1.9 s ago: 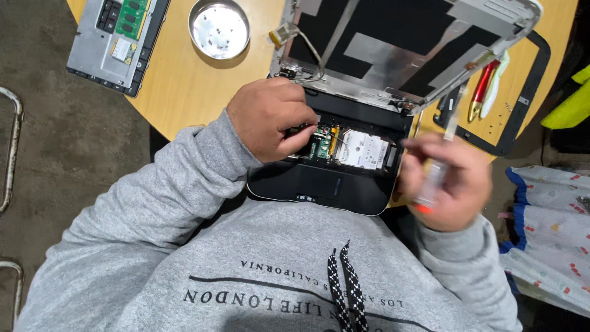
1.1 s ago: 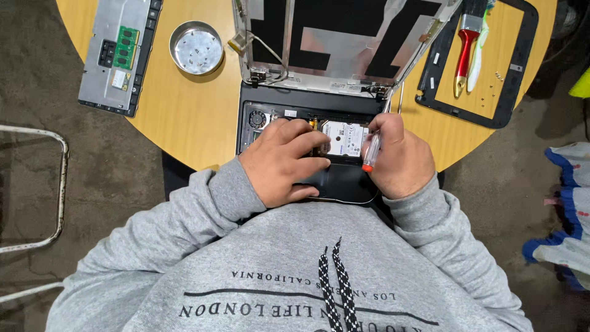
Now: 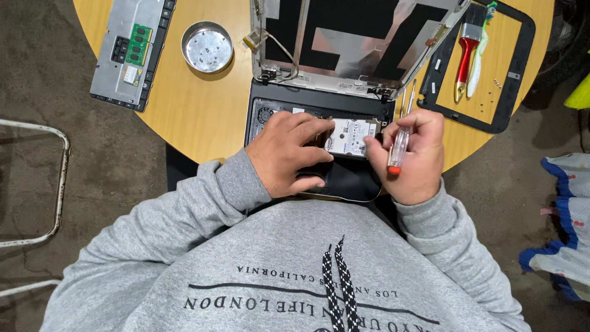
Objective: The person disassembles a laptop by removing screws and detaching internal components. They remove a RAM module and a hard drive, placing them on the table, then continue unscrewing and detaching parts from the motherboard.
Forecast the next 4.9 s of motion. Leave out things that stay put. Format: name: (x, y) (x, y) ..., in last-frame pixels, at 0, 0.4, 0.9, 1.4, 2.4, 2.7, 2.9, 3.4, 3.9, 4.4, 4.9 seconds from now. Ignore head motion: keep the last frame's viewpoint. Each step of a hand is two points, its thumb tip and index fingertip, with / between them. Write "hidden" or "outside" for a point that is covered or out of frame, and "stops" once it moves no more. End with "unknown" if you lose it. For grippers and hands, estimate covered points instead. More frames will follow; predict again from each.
silver laptop hard drive: (351, 137) (375, 131) (377, 177) (204, 90) outside outside stops
clear-handled screwdriver with red cap: (402, 136) (439, 129) (450, 190) (429, 199) (399, 194) (403, 196) (410, 190) (458, 171) (451, 148) (451, 150) (433, 134)
left hand: (324, 187)/(328, 159) (319, 168)/(315, 140) (357, 197)/(360, 162) (222, 122)/(201, 89) (116, 19)/outside (118, 20)/outside (121, 22)/outside (279, 146)/(274, 131) (331, 183)/(337, 135) (316, 123)/(323, 116) (306, 163)/(303, 136)
right hand: (376, 137)/(401, 122) (397, 132)/(441, 114) (399, 182)/(456, 184) (411, 208)/(426, 185) (385, 202)/(386, 188) (385, 202)/(386, 188) (390, 201)/(390, 182) (440, 180)/(442, 166) (457, 172)/(442, 149) (447, 172)/(437, 148) (420, 151)/(420, 142)

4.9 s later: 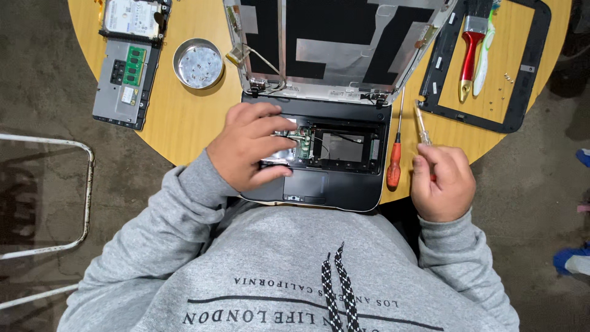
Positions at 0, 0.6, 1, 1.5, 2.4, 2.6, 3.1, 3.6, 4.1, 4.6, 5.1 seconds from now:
clear-handled screwdriver with red cap: (425, 140) (408, 136) stops
orange-handled screwdriver: (397, 142) (397, 142) (399, 136) (491, 157) (443, 178) (441, 176) (423, 170) (431, 162) (434, 166) (429, 174) (431, 171)
left hand: (294, 173)/(291, 147) (277, 161)/(265, 162) (270, 163)/(259, 163) (273, 160)/(263, 157) (273, 157)/(264, 155) (273, 157)/(264, 155) (273, 157)/(264, 155) (276, 156)/(264, 154) (278, 158)/(265, 154) (396, 179)/(406, 170) (406, 181)/(400, 171)
right hand: (418, 156)/(418, 146) (398, 181)/(394, 160) (390, 181)/(390, 159) (505, 165)/(525, 167) (456, 211)/(521, 207) (452, 204)/(515, 193) (432, 213)/(460, 180) (502, 179)/(475, 175) (498, 186)/(488, 169) (497, 164)/(446, 186) (444, 201)/(454, 163)

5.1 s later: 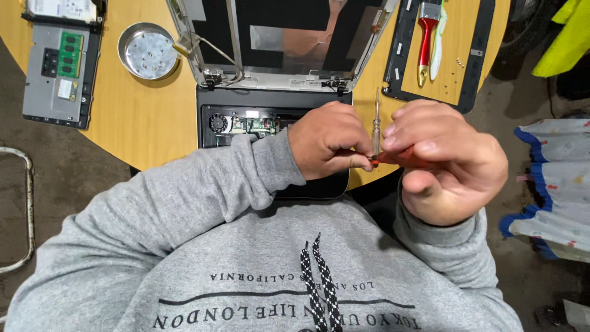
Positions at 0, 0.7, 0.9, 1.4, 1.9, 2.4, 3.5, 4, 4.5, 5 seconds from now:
orange-handled screwdriver: (399, 159) (389, 159) (389, 160) (393, 153) (389, 153) (392, 153) (391, 152) (400, 157) (447, 185) (464, 209)
left hand: (374, 168)/(368, 158) (370, 172)/(363, 161) (370, 175)/(363, 161) (366, 161)/(362, 161) (368, 171)/(361, 158) (365, 164)/(372, 164) (364, 161)/(363, 158) (360, 145)/(362, 148) (347, 175)/(350, 159) (301, 158)/(293, 148)
right hand: (412, 187)/(420, 149) (437, 183)/(421, 158) (408, 183)/(405, 151) (443, 152)/(435, 157) (412, 176)/(434, 149) (441, 161)/(433, 148) (440, 164)/(436, 126) (406, 163)/(442, 121) (474, 211)/(535, 175) (508, 246)/(485, 212)

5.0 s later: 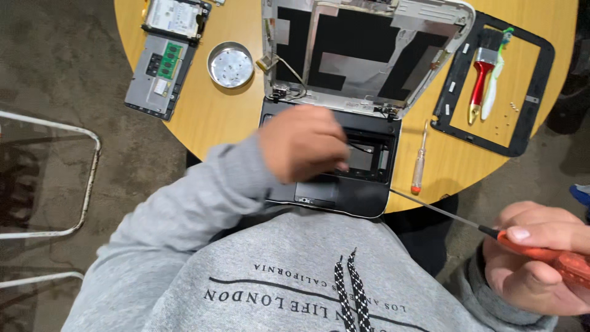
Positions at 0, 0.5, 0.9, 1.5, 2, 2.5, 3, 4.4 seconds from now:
orange-handled screwdriver: (507, 239) (495, 235) (513, 231) (503, 165) (472, 119) (463, 101) (468, 106) (451, 101)
left hand: (348, 168)/(342, 159) (235, 74)/(230, 66) (245, 90)/(244, 88) (367, 153)/(366, 155) (365, 162)/(364, 159) (368, 156)/(369, 153) (406, 132)/(417, 124) (416, 120)/(433, 127)
right hand: (552, 279)/(529, 246) (531, 266)/(512, 239) (551, 262)/(525, 231) (520, 183)/outside (479, 130)/(545, 102) (526, 110)/(506, 89) (519, 100)/(500, 106) (516, 89)/(507, 91)

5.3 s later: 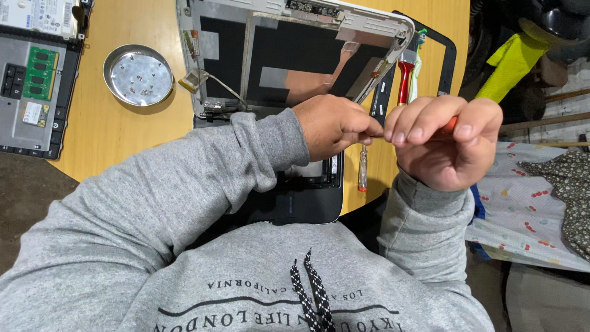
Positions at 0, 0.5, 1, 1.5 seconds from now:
left hand: (364, 133)/(378, 137) (368, 139)/(371, 138) (368, 140)/(370, 139) (365, 143)/(366, 141)
right hand: (467, 131)/(458, 135) (470, 129)/(464, 119) (467, 136)/(463, 125) (463, 134)/(466, 116)

